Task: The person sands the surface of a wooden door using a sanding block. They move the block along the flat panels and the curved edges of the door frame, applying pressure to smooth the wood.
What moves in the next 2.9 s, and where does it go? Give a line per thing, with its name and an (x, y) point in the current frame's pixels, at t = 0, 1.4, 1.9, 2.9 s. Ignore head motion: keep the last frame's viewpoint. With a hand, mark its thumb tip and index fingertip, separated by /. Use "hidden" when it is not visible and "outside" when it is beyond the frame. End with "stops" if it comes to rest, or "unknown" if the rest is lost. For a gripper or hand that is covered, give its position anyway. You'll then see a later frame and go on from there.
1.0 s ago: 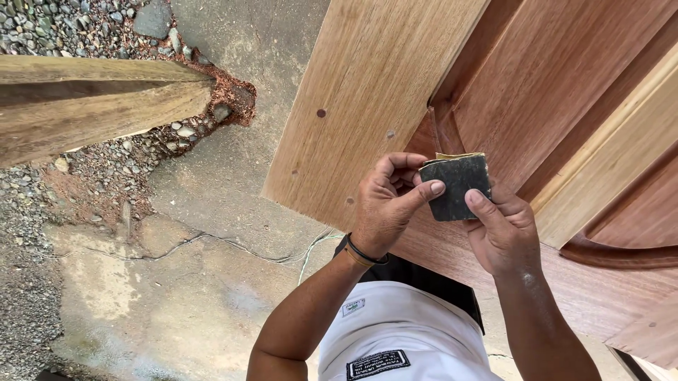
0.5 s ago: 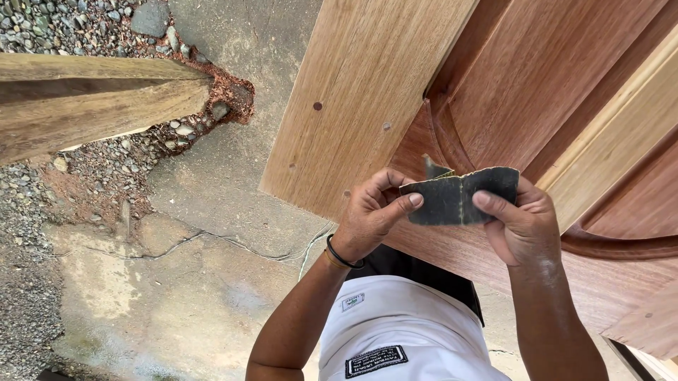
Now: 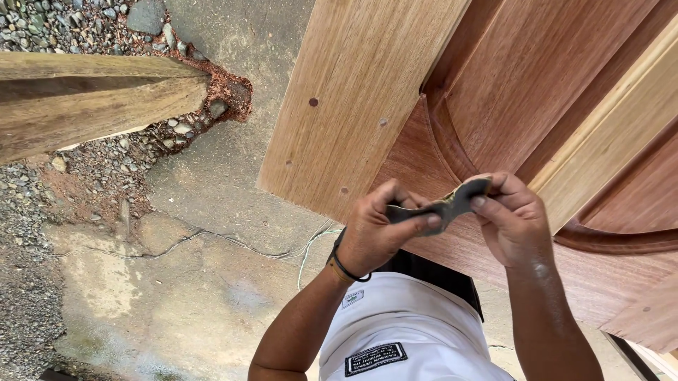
dark folded sandpaper: (443, 208) (442, 151) (447, 166) (438, 144)
left hand: (437, 221)/(414, 214) (436, 140)/(431, 108) (449, 152)/(450, 127) (454, 148)/(455, 106)
right hand: (465, 202)/(469, 187) (454, 156)/(449, 123) (439, 169)/(448, 132) (421, 141)/(440, 96)

